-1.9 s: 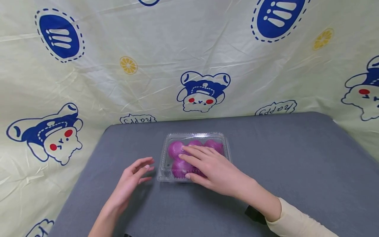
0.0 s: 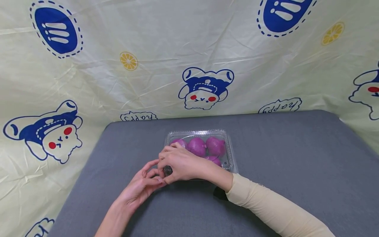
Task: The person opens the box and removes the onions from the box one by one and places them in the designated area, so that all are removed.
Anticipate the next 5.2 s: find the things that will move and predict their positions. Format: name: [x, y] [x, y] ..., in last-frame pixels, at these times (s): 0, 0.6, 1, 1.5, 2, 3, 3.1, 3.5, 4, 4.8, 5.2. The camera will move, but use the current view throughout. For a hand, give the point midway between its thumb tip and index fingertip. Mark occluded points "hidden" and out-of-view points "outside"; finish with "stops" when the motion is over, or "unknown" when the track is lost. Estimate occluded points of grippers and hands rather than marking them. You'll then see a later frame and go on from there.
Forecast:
right hand: [171, 180] [170, 180] [171, 179] [170, 178] [168, 175] [176, 171] [179, 170] [192, 170] [212, 164] [219, 166] [224, 165]

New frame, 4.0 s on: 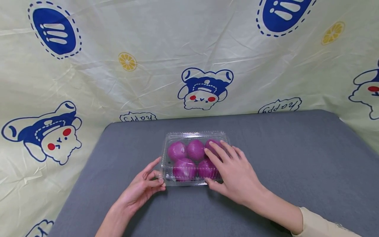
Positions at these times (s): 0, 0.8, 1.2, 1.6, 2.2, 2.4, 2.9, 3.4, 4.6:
clear plastic clamshell box: [198, 159] [198, 159] [198, 159] [198, 158] [198, 158] [198, 157] [197, 154] [197, 149] [198, 159]
right hand: [211, 165] [219, 167] [224, 166] [228, 165] [237, 157] [238, 144] [235, 116] [231, 99] [228, 121]

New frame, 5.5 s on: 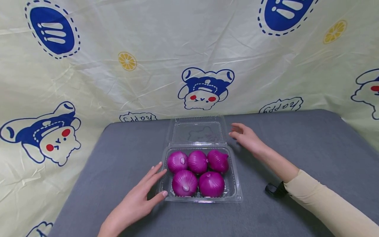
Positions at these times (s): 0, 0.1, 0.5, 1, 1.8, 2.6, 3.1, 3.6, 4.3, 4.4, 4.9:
purple onion: [218, 161] [218, 161] [218, 161] [218, 162] [222, 153] [236, 153] [250, 152] [260, 154] [261, 151] [261, 151] [262, 154]
right hand: [236, 128] [237, 130] [226, 153] [222, 163] [224, 155] [235, 155] [247, 152] [259, 155] [262, 151] stops

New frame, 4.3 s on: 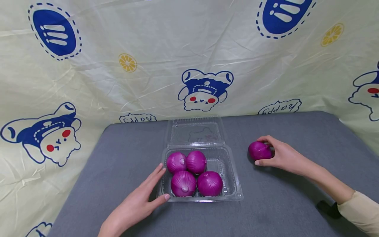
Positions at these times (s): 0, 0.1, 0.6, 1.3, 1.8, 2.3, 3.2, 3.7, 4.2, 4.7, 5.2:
purple onion: [210, 184] [210, 184] [210, 184] [210, 184] [210, 184] [209, 184] [210, 179] [213, 172] [229, 167] [250, 166] [273, 160]
right hand: [261, 152] [261, 152] [262, 150] [236, 165] [219, 181] [213, 183] [214, 178] [219, 174] [235, 170] [255, 169] [279, 161]

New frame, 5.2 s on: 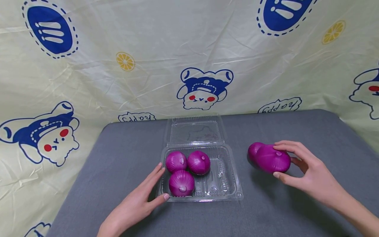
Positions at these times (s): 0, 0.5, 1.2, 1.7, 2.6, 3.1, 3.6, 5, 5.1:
purple onion: [274, 159] [287, 153] stops
right hand: [279, 160] [292, 152] [294, 151] [291, 151] [291, 147] [261, 154] [232, 161] [203, 163] [203, 165]

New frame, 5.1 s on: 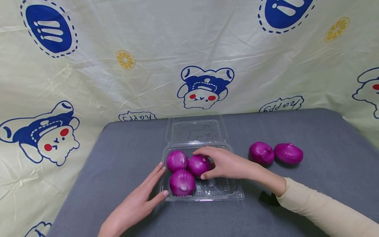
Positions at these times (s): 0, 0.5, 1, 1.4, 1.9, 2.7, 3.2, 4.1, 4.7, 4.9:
purple onion: [200, 166] [201, 166] [201, 164] [205, 165] [216, 170] [252, 161] [278, 159] [316, 154] [322, 152] [321, 152]
right hand: [203, 165] [205, 166] [205, 164] [207, 165] [220, 171] [257, 163] [283, 159] [315, 152] [323, 150] [324, 149]

